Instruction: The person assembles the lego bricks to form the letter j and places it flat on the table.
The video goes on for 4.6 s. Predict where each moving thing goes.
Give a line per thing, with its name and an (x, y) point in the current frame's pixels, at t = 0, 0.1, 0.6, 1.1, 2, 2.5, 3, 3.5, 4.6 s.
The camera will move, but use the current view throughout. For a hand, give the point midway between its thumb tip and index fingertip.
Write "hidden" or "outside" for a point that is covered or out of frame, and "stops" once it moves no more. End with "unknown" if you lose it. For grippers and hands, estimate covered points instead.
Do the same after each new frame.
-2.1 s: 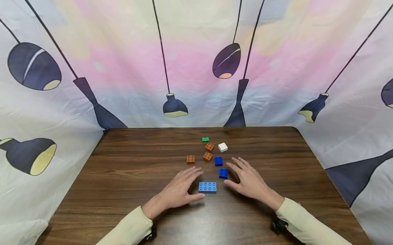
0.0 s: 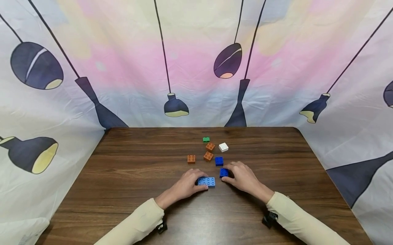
dark blue square lego brick: (224, 173) (224, 173) (225, 172) (221, 173) (215, 175) stops
left hand: (204, 183) (203, 182) (203, 179) (203, 179) (203, 179) (203, 180) (203, 179) (203, 179) (191, 159)
right hand: (217, 174) (217, 173) (218, 173) (215, 173) (208, 176) (208, 176) (208, 177) stops

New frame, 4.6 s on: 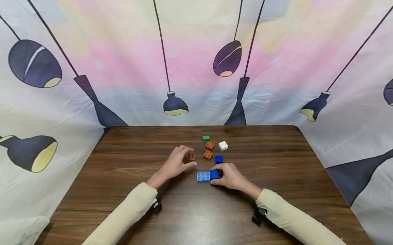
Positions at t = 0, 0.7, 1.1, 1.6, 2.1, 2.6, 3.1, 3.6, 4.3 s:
orange square lego brick: (191, 157) (191, 157) (191, 157) (191, 158) (193, 162) (195, 168) (196, 174) stops
left hand: (190, 158) (188, 156) (187, 158) (187, 158) (190, 163) (192, 170) (194, 175) stops

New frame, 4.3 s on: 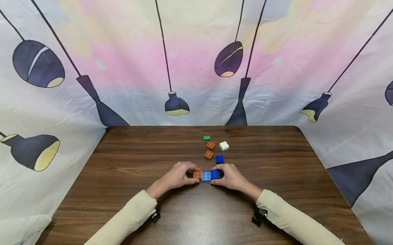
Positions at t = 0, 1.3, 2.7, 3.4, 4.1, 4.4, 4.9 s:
dark blue square lego brick: (220, 159) (220, 159) (219, 160) (221, 160) (218, 162) (216, 165) (214, 170)
left hand: (195, 177) (208, 176) stops
right hand: (206, 178) (217, 163) (214, 160) (215, 160) (213, 162) (210, 166) (208, 171)

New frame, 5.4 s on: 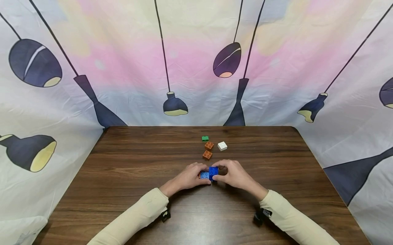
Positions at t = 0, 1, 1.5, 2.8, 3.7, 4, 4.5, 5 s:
right hand: (207, 173) (207, 174) (207, 174) (209, 156) (203, 155) (203, 156) (204, 155) (208, 156)

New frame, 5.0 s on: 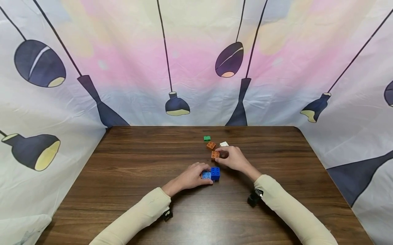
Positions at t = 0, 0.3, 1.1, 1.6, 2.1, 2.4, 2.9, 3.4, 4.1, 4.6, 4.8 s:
orange square lego brick: (216, 155) (216, 155) (217, 158) (216, 164) (216, 167) stops
right hand: (210, 155) (211, 155) (212, 159) (211, 165) (210, 168) (210, 169) (210, 170) (211, 170) (212, 164) (216, 154) (218, 150)

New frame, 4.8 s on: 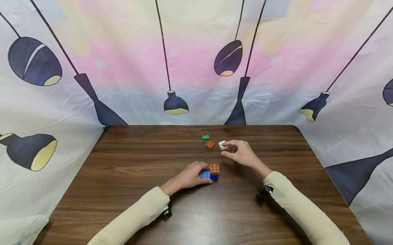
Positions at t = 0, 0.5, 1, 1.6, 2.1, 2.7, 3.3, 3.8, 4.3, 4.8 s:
white square lego brick: (223, 145) (223, 145) (223, 145) (223, 145) (224, 145) (225, 144) (223, 147) (221, 153) (217, 160) (215, 164)
right hand: (217, 150) (217, 146) (217, 145) (216, 145) (217, 145) (218, 144) (215, 148) (214, 153) (209, 161) (208, 165)

